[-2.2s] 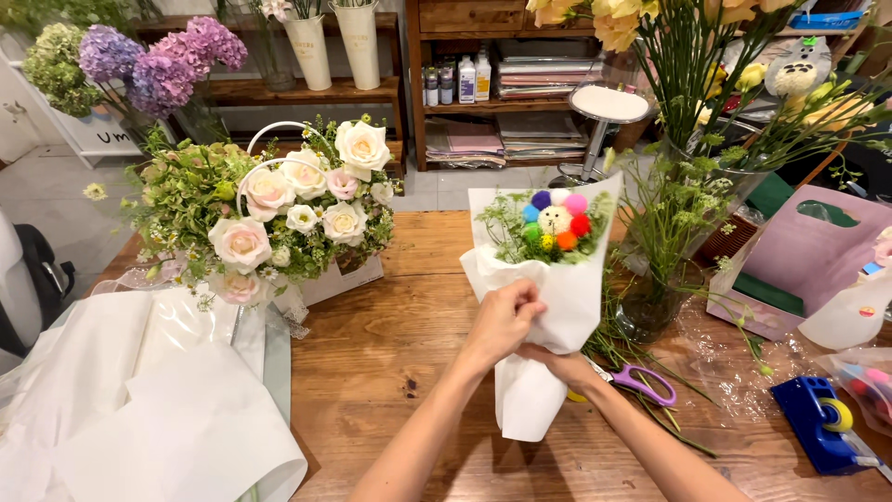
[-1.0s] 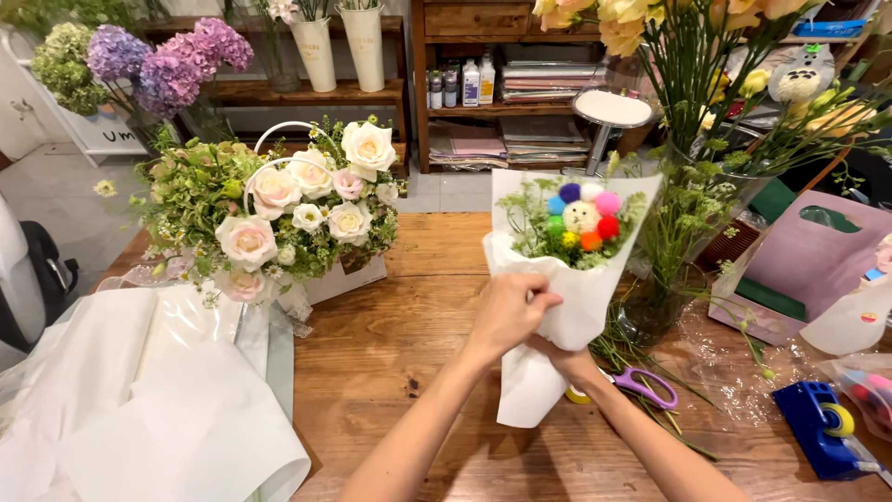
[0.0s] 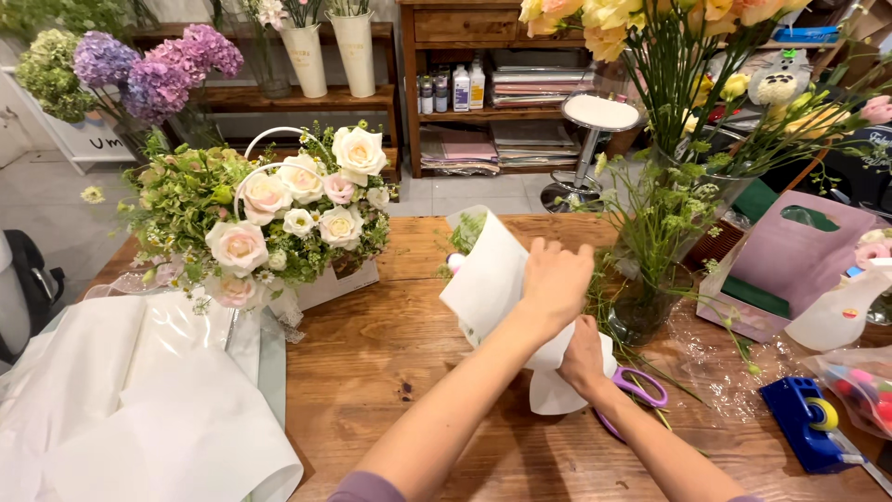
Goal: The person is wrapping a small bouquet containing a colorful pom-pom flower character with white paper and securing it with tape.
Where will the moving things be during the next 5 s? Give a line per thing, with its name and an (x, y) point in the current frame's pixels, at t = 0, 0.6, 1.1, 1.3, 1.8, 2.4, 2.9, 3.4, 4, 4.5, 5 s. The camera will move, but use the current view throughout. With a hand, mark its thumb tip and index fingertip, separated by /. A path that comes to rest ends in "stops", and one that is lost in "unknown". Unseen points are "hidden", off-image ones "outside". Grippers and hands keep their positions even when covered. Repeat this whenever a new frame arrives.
pom-pom flower bouquet in white paper: (509, 300) (535, 315) (555, 276) (552, 272) (533, 276) (527, 281) (533, 287) (456, 306) (448, 307) (442, 304) (444, 296)
left hand: (579, 297)/(580, 264) (554, 214)/(570, 203) (487, 336)/(504, 284) (502, 338)/(509, 297) (510, 336)/(517, 301) (533, 355)/(516, 307) (524, 355)/(497, 319) (485, 360)/(454, 333) (459, 360)/(449, 326) (461, 354)/(446, 328) (469, 349)/(434, 321)
right hand: (544, 342)/(554, 337) (559, 332)/(571, 327) (496, 328)/(514, 310) (497, 315)/(497, 312) (502, 337)/(499, 319) (492, 332)/(489, 313) (494, 362)/(491, 326) (541, 260)/(529, 270) (527, 299)/(525, 310) (532, 279)/(539, 299) (516, 271)/(535, 290)

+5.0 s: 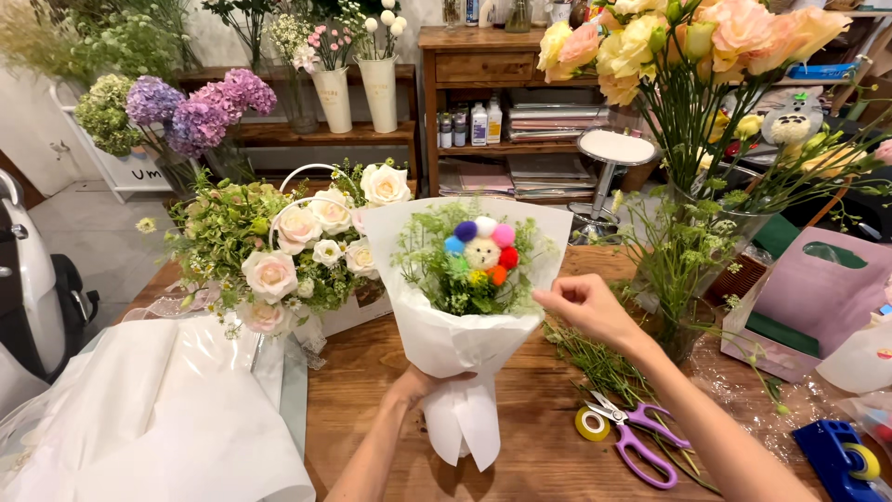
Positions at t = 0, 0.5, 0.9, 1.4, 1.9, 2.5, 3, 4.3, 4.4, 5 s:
pom-pom flower bouquet in white paper: (464, 323) (444, 305) (437, 301) (432, 297) (440, 309) (452, 330) (455, 326) (469, 336) (468, 335) (456, 328)
left hand: (488, 377)/(453, 348) (490, 347)/(447, 332) (485, 341)/(440, 326) (483, 338)/(440, 324) (475, 347)/(436, 329) (472, 361)/(442, 339) (431, 418)/(415, 388) (490, 383)/(480, 355) (489, 382)/(477, 354) (482, 367)/(454, 344)
right hand: (535, 300)/(554, 319) (486, 337)/(484, 330) (474, 341)/(474, 341) (481, 338)/(477, 334) (485, 335)/(483, 337) (532, 289)/(541, 311) (544, 294)/(555, 319) (510, 364)/(495, 360) (520, 354)/(504, 350) (550, 284)/(539, 298)

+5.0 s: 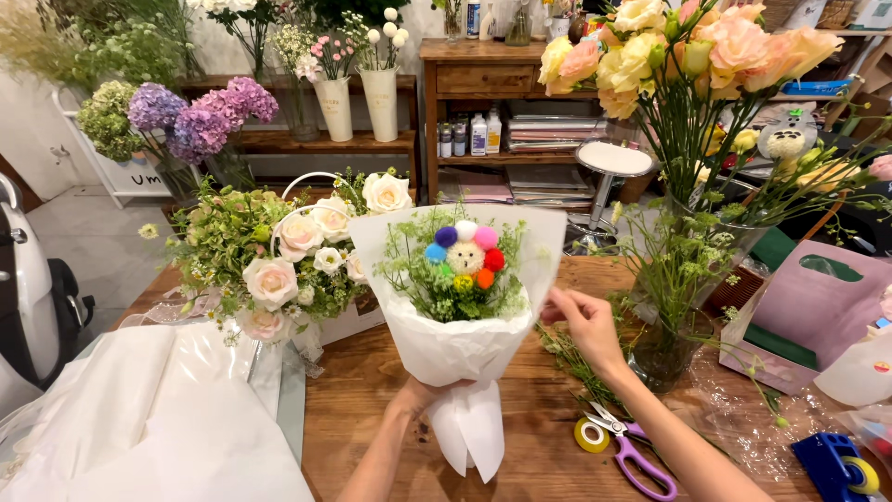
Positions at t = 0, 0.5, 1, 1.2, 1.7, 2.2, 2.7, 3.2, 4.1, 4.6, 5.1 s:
pom-pom flower bouquet in white paper: (459, 332) (458, 325) (454, 326) (462, 326) (457, 315) (465, 317) (480, 302) (469, 314) (479, 344) (465, 339) (453, 338)
small yellow tape roll: (591, 435) (591, 435) (591, 435) (591, 435) (591, 435) (591, 435) (591, 435) (584, 428) (521, 418) (506, 407) (500, 409)
left hand: (484, 371)/(455, 349) (483, 377)/(469, 353) (491, 379)/(482, 356) (488, 382)/(475, 352) (491, 366)/(484, 353) (519, 377)/(500, 369) (516, 341)/(511, 353) (493, 363)/(495, 363) (506, 395)/(503, 396) (493, 392)/(495, 388) (488, 394)/(490, 389)
right hand: (551, 289)/(540, 303) (493, 378)/(483, 372) (501, 366)/(490, 365) (496, 382)/(487, 374) (482, 405)/(493, 362) (476, 418)/(489, 377) (540, 391)/(530, 388) (582, 449)/(582, 433) (516, 400)/(513, 407) (507, 397)/(502, 401) (503, 397)/(500, 413)

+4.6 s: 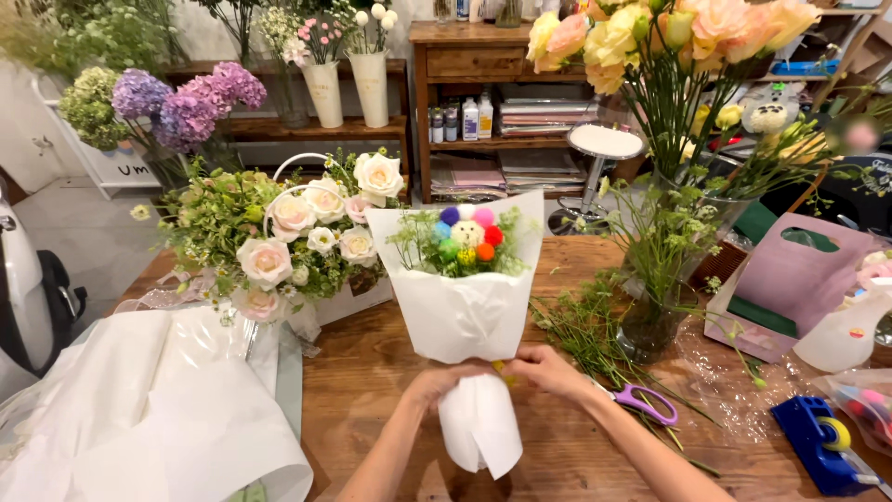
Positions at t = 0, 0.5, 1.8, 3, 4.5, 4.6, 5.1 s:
pom-pom flower bouquet in white paper: (463, 314) (451, 312) (455, 311) (467, 310) (455, 299) (448, 299) (454, 305)
left hand: (490, 362)/(492, 360) (486, 364)/(487, 360) (488, 363)/(490, 360) (495, 365)/(490, 360) (492, 347)/(491, 349) (490, 344)/(490, 346) (488, 338)/(492, 349)
right hand: (504, 366)/(499, 370) (500, 365)/(498, 380) (506, 379)/(501, 375) (510, 366)/(538, 378) (509, 360)/(506, 360) (517, 355)/(512, 353) (498, 361)/(493, 359)

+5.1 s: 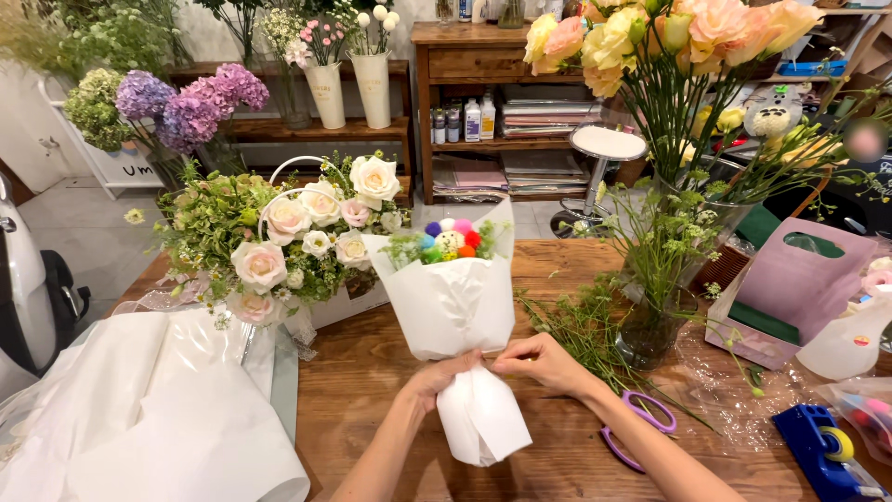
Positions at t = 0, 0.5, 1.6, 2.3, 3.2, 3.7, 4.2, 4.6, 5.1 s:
pom-pom flower bouquet in white paper: (452, 311) (461, 312) (532, 321) (503, 419) (538, 331) (524, 292) (492, 276) (504, 264) (491, 264)
small yellow tape roll: hidden hidden (520, 396) (561, 327) (489, 286) (476, 324) (518, 347) (549, 315) (549, 314)
left hand: (485, 346)/(490, 356) (490, 344)/(493, 357) (498, 381)/(499, 359) (466, 381)/(502, 362) (479, 322)/(483, 312) (482, 319)/(483, 327) (488, 319)/(475, 306) (516, 318)/(487, 304) (524, 315)/(519, 316)
right hand: (494, 370)/(490, 368) (484, 361)/(488, 360) (515, 395)/(504, 386) (558, 331)/(547, 340) (490, 288)/(483, 286) (482, 317)/(471, 302) (520, 353)/(509, 331) (544, 317)/(535, 322) (549, 308)/(525, 321)

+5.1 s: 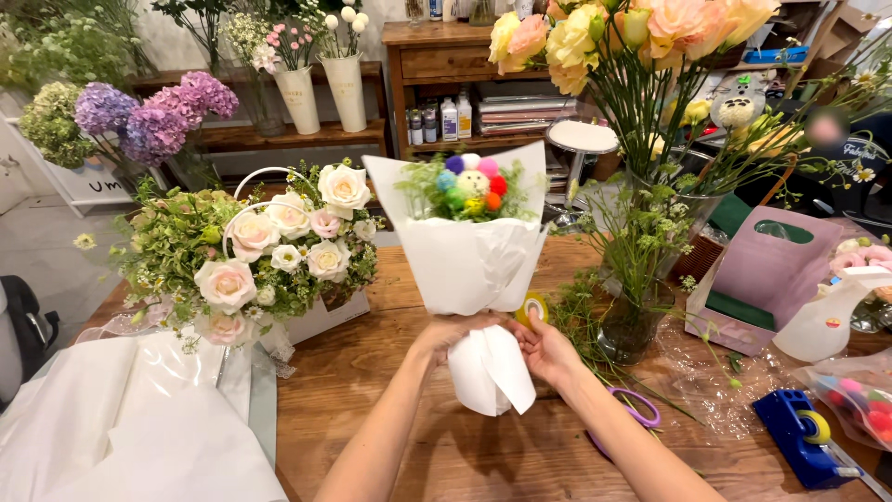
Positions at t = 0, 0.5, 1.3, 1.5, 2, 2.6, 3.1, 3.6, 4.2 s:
pom-pom flower bouquet in white paper: (470, 265) (517, 340) (501, 366) (501, 327) (481, 288) (434, 267) (426, 271) (406, 272) (455, 286)
small yellow tape roll: (531, 311) (510, 306) (474, 298) (449, 326) (463, 366) (506, 296) (498, 288) (487, 293) hidden
left hand: (505, 314)/(500, 315) (465, 353)/(477, 316) (450, 343)/(449, 348) (450, 345)/(454, 328) (456, 340)/(452, 322) (467, 305)/(460, 303) (477, 307)/(474, 310) (476, 314)/(474, 305) (484, 343)/(447, 313)
right hand: (530, 304)/(508, 319) (543, 308)/(532, 321) (473, 301)/(464, 287) (451, 324)/(438, 313) (463, 358)/(455, 357) (497, 301)/(495, 298) (493, 286)/(476, 305) (478, 286)/(474, 304) (493, 304)/(493, 318)

